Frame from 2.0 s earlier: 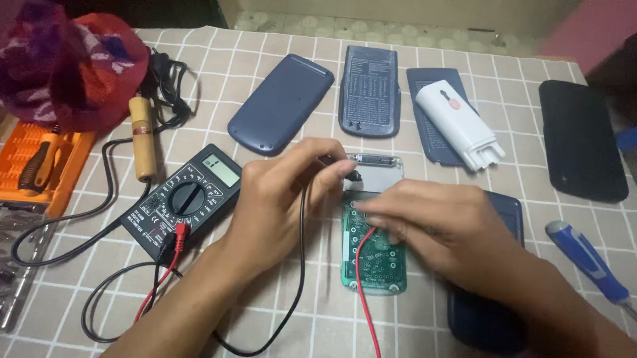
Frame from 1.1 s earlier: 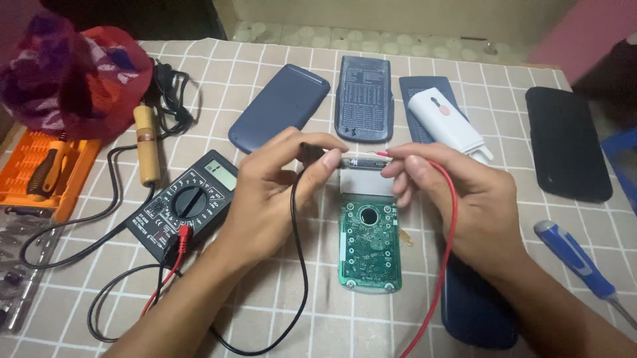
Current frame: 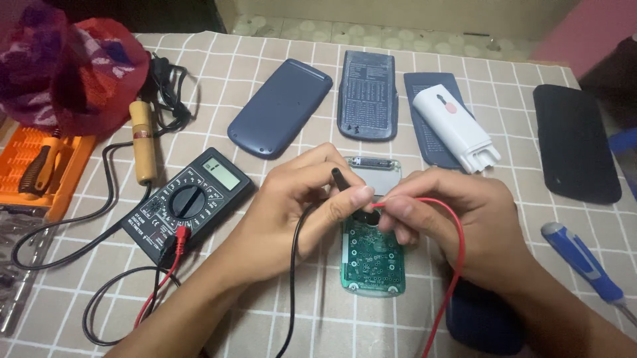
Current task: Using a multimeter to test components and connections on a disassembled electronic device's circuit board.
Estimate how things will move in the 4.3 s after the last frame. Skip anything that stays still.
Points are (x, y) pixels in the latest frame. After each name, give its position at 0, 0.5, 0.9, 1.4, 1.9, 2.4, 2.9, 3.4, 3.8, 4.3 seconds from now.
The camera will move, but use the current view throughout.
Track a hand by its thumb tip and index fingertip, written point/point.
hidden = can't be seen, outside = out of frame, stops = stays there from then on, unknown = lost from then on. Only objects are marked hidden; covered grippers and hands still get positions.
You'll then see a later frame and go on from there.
black multimeter probe: (347, 191) (344, 188) (340, 184) (336, 169) (319, 156) (328, 165) (329, 169) (331, 174) stops
red multimeter test lead: (383, 204) (395, 191) (387, 193) (397, 177) (397, 174) (407, 184) (412, 190) stops
left hand: (367, 194)/(368, 208) (373, 198)/(377, 179) (368, 191)/(371, 185) (351, 169)/(350, 186) (326, 143)/(333, 164) (344, 172)/(343, 171) (343, 175)/(346, 180) (351, 176)/(352, 171) (344, 178)/(349, 172) (343, 178)/(347, 183)
right hand: (393, 204)/(384, 212) (404, 187)/(396, 204) (399, 199)/(392, 204) (407, 173)/(400, 193) (399, 170)/(401, 201) (399, 181)/(413, 204) (396, 184)/(421, 210) (396, 184)/(409, 210) (400, 190)/(416, 208) (393, 186)/(421, 212)

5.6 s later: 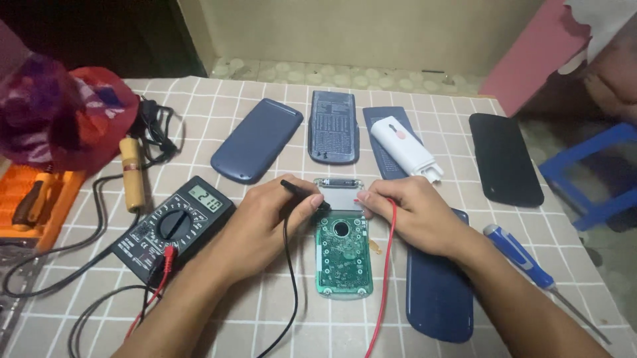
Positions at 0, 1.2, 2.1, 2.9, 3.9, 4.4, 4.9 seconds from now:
black multimeter probe: (304, 194) (294, 180) (298, 184) (301, 187) (310, 193) stops
red multimeter test lead: (372, 200) (378, 183) (373, 186) (376, 184) stops
left hand: (319, 197)/(325, 193) (306, 182)/(311, 174) (313, 185)/(317, 173) (312, 189)/(320, 179) (319, 199)/(323, 182) (319, 201)/(320, 178) (319, 195)/(320, 183)
right hand: (363, 193)/(365, 216) (372, 172)/(372, 206) (365, 176)/(369, 207) (367, 177)/(372, 210) (366, 181)/(372, 212) (368, 179)/(373, 209) (366, 181)/(379, 215)

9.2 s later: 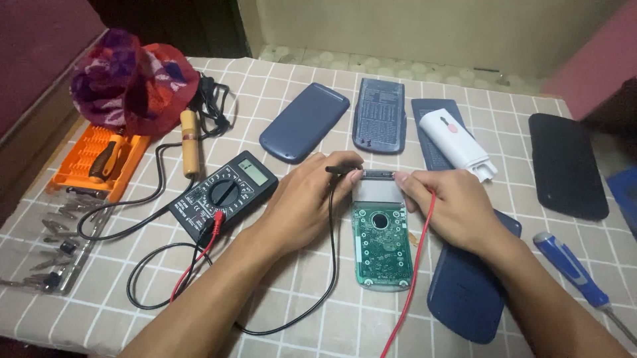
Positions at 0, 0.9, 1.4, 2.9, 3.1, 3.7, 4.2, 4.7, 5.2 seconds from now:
black multimeter probe: (342, 170) (340, 170) (340, 170) (344, 175) (342, 173) (341, 174) (346, 173) (339, 167) (334, 160)
left hand: (356, 174)/(364, 161) (358, 175)/(360, 163) (357, 173)/(362, 161) (358, 180)/(363, 168) (358, 177)/(364, 167) (358, 177)/(361, 164) (360, 175)/(369, 163) (357, 170)/(359, 166) (356, 168)/(356, 172)
right hand: (401, 176)/(411, 210) (397, 176)/(401, 170) (401, 182)/(399, 166) (407, 167)/(408, 191) stops

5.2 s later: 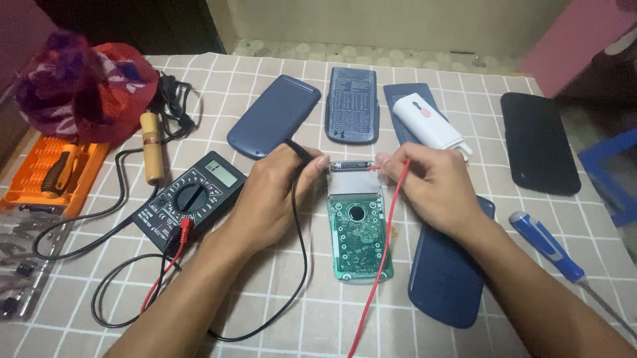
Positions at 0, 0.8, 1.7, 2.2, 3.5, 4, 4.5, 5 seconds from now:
left hand: (325, 159)/(327, 164) (321, 157)/(323, 159) (324, 162)/(328, 158) (321, 160)/(326, 156) (316, 150)/(317, 148) (324, 158)/(326, 157) (327, 161)/(331, 156) (329, 162)/(334, 156)
right hand: (382, 161)/(385, 177) (388, 155)/(391, 174) (390, 153)/(390, 175) (393, 157)/(394, 177) (393, 151)/(395, 179) (389, 148)/(391, 177) (384, 152)/(387, 176) (381, 156)/(384, 178)

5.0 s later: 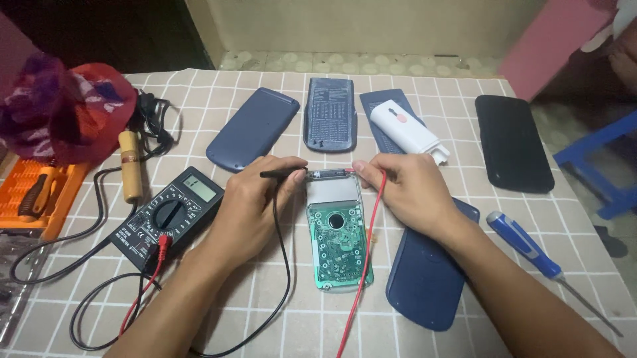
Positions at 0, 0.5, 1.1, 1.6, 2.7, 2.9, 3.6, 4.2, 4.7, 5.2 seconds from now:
black multimeter probe: (284, 174) (286, 174) (285, 173) (285, 173) (286, 173) (286, 172) (272, 166) (279, 163) (282, 167) (293, 174)
red multimeter test lead: (364, 171) (365, 170) (368, 171) (367, 166) (366, 169) (365, 168) (367, 167) (373, 169) (370, 172) (358, 191)
left hand: (303, 172)/(309, 166) (302, 173)/(310, 167) (302, 172)/(308, 166) (303, 172)/(310, 165) (301, 171)/(310, 163) (301, 171)/(309, 165) (285, 170)/(287, 175) (292, 169)/(297, 166) (298, 171)/(306, 166) (313, 179)/(322, 171)
right hand: (358, 163)/(363, 184) (358, 161)/(361, 184) (364, 160)/(368, 192) (364, 155)/(365, 187) (361, 156)/(368, 190) (360, 158)/(368, 191) (361, 162)/(370, 196) (367, 166)/(371, 196) (362, 168)/(366, 196) (350, 175)/(366, 207)

